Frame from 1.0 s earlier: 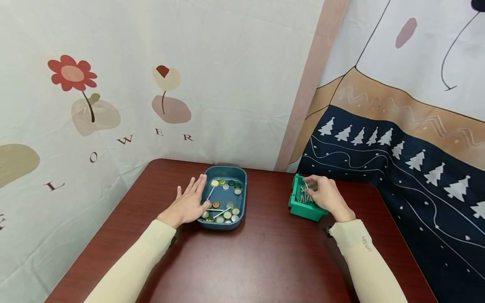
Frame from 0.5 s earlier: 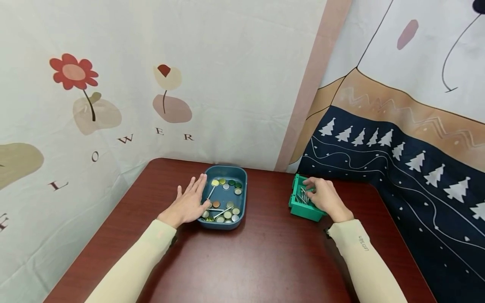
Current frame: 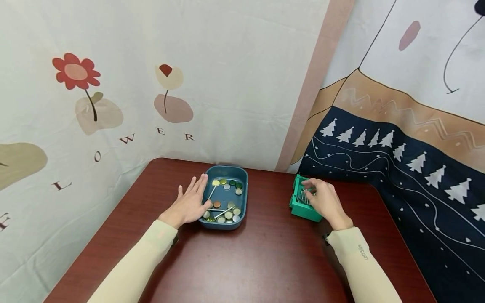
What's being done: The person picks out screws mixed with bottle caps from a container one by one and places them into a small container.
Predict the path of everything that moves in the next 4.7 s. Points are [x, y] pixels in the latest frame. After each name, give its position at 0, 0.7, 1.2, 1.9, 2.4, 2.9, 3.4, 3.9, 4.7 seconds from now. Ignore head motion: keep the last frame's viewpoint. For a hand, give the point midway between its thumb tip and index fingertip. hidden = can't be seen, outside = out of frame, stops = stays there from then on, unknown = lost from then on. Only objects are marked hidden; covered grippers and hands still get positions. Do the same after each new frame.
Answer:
silver screw: [223, 213] [223, 213] [223, 213] [223, 213] [223, 213] [223, 213] [221, 214] [222, 210] [224, 199]
right hand: [298, 187] [278, 190] [260, 192] [232, 198] [218, 205] [213, 213] [217, 213] [216, 209] [220, 200]

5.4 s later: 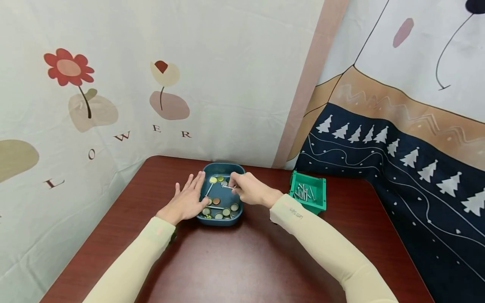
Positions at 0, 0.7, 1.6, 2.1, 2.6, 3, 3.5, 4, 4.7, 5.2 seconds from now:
silver screw: [230, 188] [241, 185] [261, 179] [271, 178] [280, 179] [291, 179] [301, 182] [302, 187] hidden hidden
right hand: [225, 189] [233, 187] [252, 177] [261, 176] [270, 175] [283, 175] [293, 178] [294, 185] [294, 183] [279, 177]

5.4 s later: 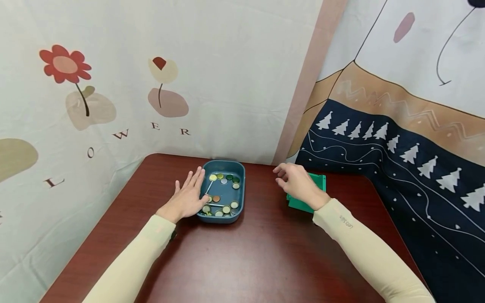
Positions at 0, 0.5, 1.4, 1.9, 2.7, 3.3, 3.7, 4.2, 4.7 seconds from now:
silver screw: [216, 205] [216, 205] [216, 205] [214, 205] [218, 200] [221, 195] [222, 193] [226, 189] [234, 186]
right hand: [268, 177] [240, 185] [208, 198] [205, 206] [218, 204] [214, 198] [213, 194] [215, 190] [223, 185]

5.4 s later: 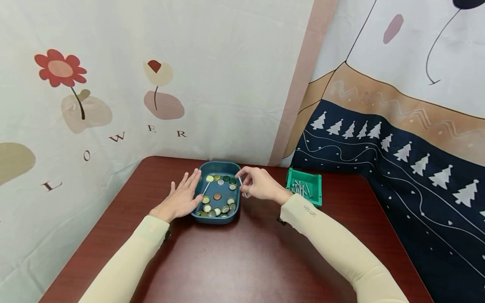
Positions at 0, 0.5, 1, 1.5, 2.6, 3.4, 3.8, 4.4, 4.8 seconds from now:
silver screw: [242, 187] [255, 186] [269, 184] [287, 182] [299, 184] hidden hidden hidden hidden
right hand: [231, 184] [243, 182] [258, 179] [276, 176] [290, 182] [284, 173] [267, 172] [228, 184] [212, 188]

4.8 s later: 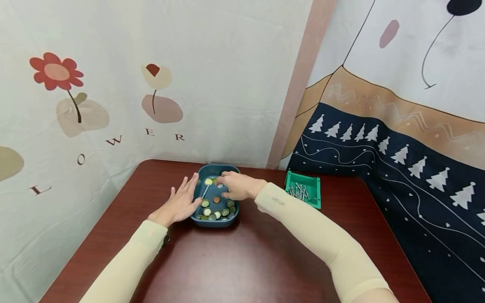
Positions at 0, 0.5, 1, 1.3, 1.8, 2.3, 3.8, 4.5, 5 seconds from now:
silver screw: [205, 191] [205, 192] [210, 192] [214, 194] [219, 199] [221, 198] [221, 204] [229, 200] [239, 198]
right hand: [211, 191] [202, 197] [207, 197] [212, 197] [213, 203] [212, 202] [209, 200] [216, 197] [225, 193]

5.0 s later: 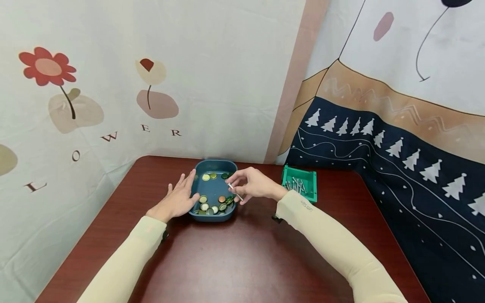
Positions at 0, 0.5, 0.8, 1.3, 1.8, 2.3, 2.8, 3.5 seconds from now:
silver screw: [236, 193] [251, 189] [257, 187] [271, 184] [283, 181] [292, 181] [297, 182] [303, 182]
right hand: [222, 188] [238, 185] [244, 183] [259, 179] [271, 177] [282, 175] [286, 177] [291, 173]

